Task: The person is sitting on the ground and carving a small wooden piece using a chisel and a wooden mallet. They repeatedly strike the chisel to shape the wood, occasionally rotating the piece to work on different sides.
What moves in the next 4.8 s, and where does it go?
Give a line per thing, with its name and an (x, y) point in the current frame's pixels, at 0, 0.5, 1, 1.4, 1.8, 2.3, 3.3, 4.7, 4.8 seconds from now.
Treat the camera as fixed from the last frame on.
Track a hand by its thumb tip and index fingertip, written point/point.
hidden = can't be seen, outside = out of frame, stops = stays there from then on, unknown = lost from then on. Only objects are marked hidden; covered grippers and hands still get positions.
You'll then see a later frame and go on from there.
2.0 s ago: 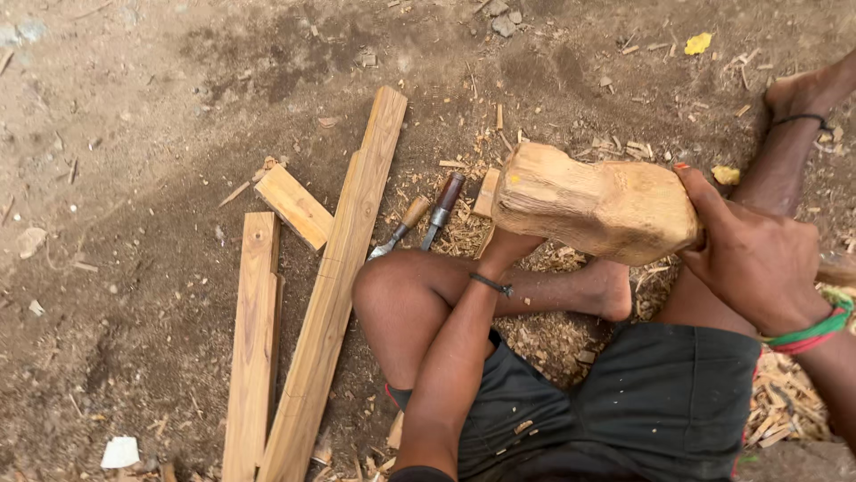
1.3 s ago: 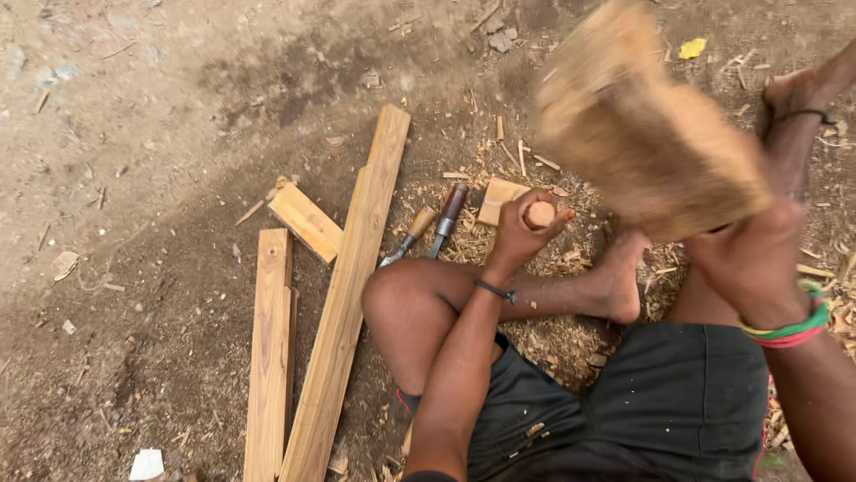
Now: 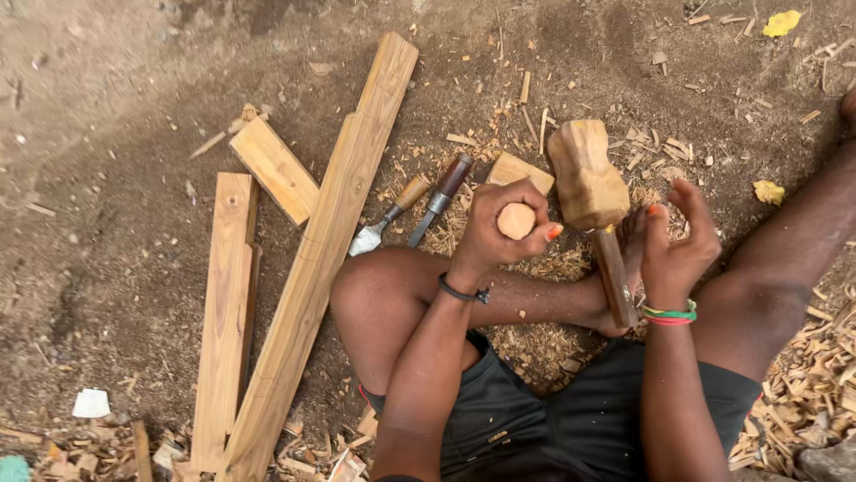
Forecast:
wooden-handled chisel with a blue band: (515, 224) (542, 225) (516, 213) (529, 210) (508, 206) (497, 221) (528, 225) hidden hidden
left hand: (555, 228)/(538, 226) (563, 230)/(548, 215) (543, 211)/(534, 209) (559, 214)/(547, 212) (543, 204)/(531, 206) (533, 221)/(523, 221) (566, 227)/(551, 224) (615, 235)/(605, 190) (620, 238)/(613, 198)
right hand: (651, 210)/(669, 188) (562, 239)/(566, 216) (550, 223)/(545, 213) (572, 210)/(569, 197) (590, 226)/(591, 214) (600, 228)/(604, 213) (594, 182)/(597, 168) (482, 190)/(559, 213) (492, 192)/(571, 220)

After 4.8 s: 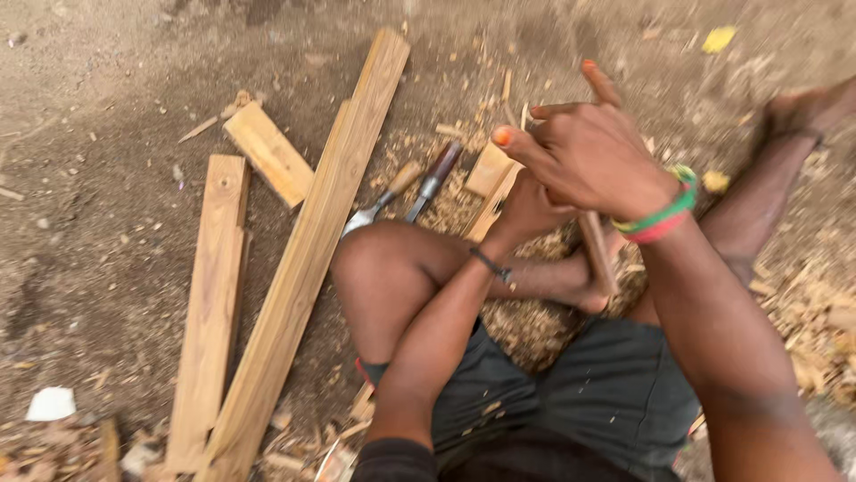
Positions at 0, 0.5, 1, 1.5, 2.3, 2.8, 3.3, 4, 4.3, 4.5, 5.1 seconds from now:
wooden-handled chisel with a blue band: hidden hidden (527, 163) (599, 217) (532, 166) (514, 164) (518, 178) (521, 172) (515, 155) (529, 159) (543, 170)
left hand: (592, 204)/(584, 171) (579, 207)/(572, 180) (563, 166)/(552, 157) (677, 263)/(667, 246) (561, 170)/(545, 156) (545, 165)/(523, 146) (550, 172)/(529, 156) (550, 160)/(528, 149) (550, 155)/(534, 144) (561, 159)/(546, 142) (579, 173)/(561, 158)
right hand: (505, 141)/(564, 173) (505, 151)/(540, 168) (566, 202)/(569, 183) (554, 216)/(570, 175) (513, 212)/(525, 176) (533, 205)/(528, 192) (526, 205)/(525, 203) (519, 209)/(510, 186) (567, 130)/(550, 106) (557, 40)/(545, 48) (547, 43)/(532, 67)

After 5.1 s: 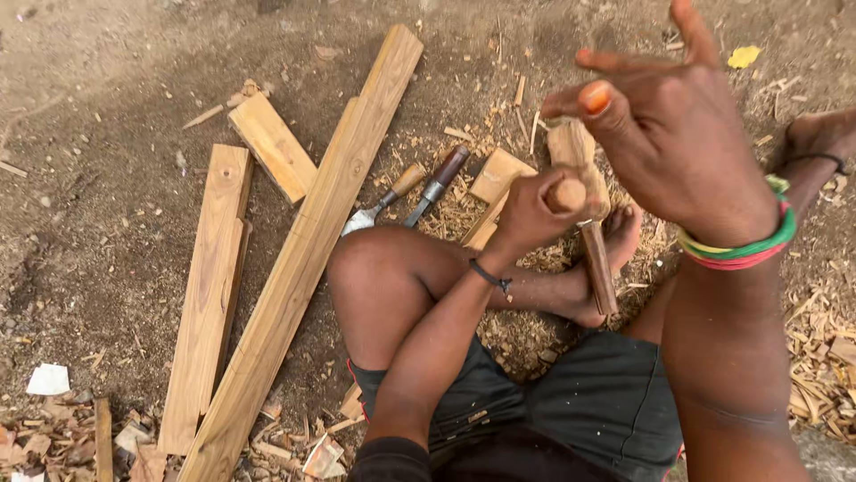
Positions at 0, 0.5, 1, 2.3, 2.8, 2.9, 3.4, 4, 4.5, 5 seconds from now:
wooden-handled chisel with a blue band: (559, 198) hidden hidden (585, 209) (582, 231) (581, 233) (573, 226) (574, 228) (565, 220) (533, 209)
left hand: (597, 204)/(579, 187) (577, 211)/(565, 188) (575, 220)/(558, 195) (650, 260)/(632, 240) (665, 267)/(651, 249) (661, 257)/(646, 243) (648, 239)/(632, 234) (642, 238)/(623, 234) (629, 224)/(608, 220) (607, 212)/(590, 197)
right hand: (583, 92)/(561, 106) (488, 181)/(525, 187) (493, 183)/(517, 194) (680, 238)/(679, 210) (636, 212)/(607, 183) (615, 213)/(590, 185) (628, 213)/(606, 181) (648, 230)/(627, 181) (630, 205)/(592, 181) (605, 144)/(602, 132)

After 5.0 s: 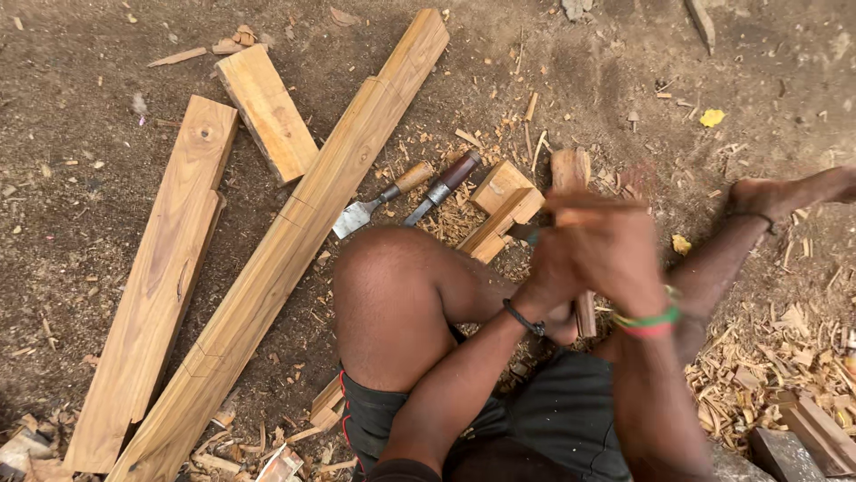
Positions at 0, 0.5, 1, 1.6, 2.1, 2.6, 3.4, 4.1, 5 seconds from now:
wooden-handled chisel with a blue band: (542, 241) (559, 249) (555, 263) (659, 276) (541, 192) (509, 165) (577, 265) (573, 264) (558, 239)
left hand: (617, 259)/(603, 241) (621, 285)/(610, 270) (611, 297)/(604, 291) (710, 357)/(694, 353) (595, 182)/(581, 178) (559, 136)/(539, 137) (671, 291)/(652, 281) (667, 287)/(646, 277) (630, 247)/(613, 232)
right hand: (651, 200)/(636, 183) (593, 229)/(565, 218) (613, 263)/(607, 255) (840, 431)/(782, 379) (586, 272)/(600, 259) (519, 220)/(528, 215) (545, 262)/(541, 236) (568, 254)/(542, 237) (621, 173)/(598, 157)

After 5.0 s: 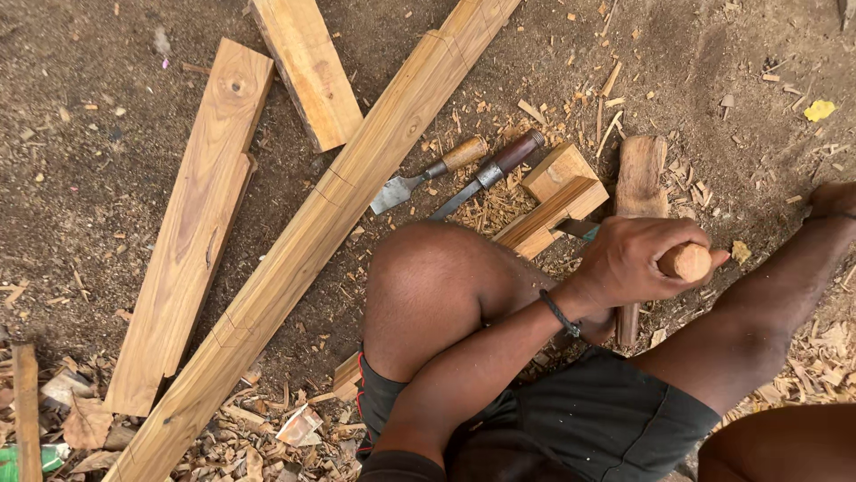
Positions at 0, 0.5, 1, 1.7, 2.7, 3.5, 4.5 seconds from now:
wooden-handled chisel with a blue band: (629, 245) (611, 257) (581, 250) (623, 249) (594, 239) (611, 253) hidden
left hand: (716, 269)/(698, 248) (684, 285)/(676, 250) (666, 284)/(652, 257) (695, 276)/(685, 251) (685, 275)/(670, 241) (694, 300)/(679, 284) (608, 279)/(603, 248)
right hand: (745, 195)/(711, 167) (635, 239)/(602, 217) (645, 235)/(614, 217) (763, 241)/(703, 227) (663, 236)/(618, 226) (743, 273)/(679, 260) (688, 306)/(680, 296)

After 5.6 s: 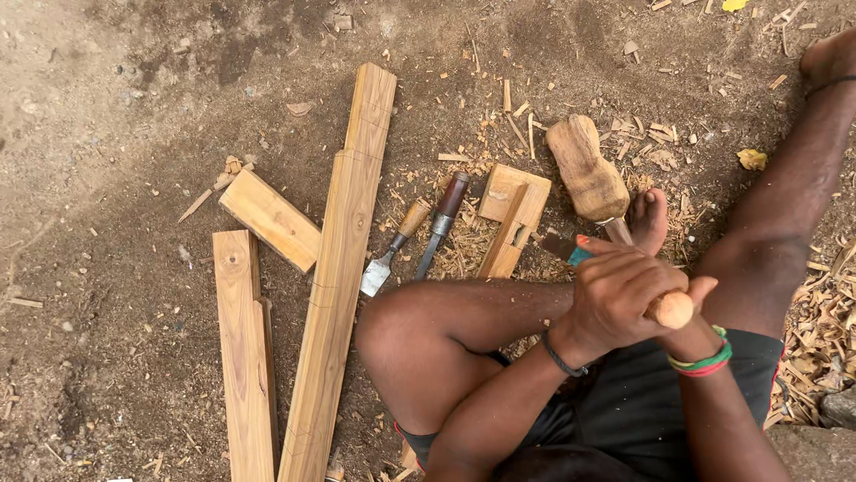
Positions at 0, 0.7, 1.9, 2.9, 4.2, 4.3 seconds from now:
wooden-handled chisel with a blue band: (605, 272) (580, 256) (496, 213) (527, 216) (552, 234) (537, 232)
left hand: (716, 302)/(682, 294) (667, 250)/(638, 246) (538, 194)/(522, 199) (570, 200)/(551, 203) (604, 229)/(581, 205) (609, 227)/(587, 208)
right hand: (668, 248)/(631, 205) (685, 244)/(645, 202) (648, 240)/(660, 206) (625, 228)/(630, 158) (525, 212)/(521, 189) (549, 176)/(547, 156)

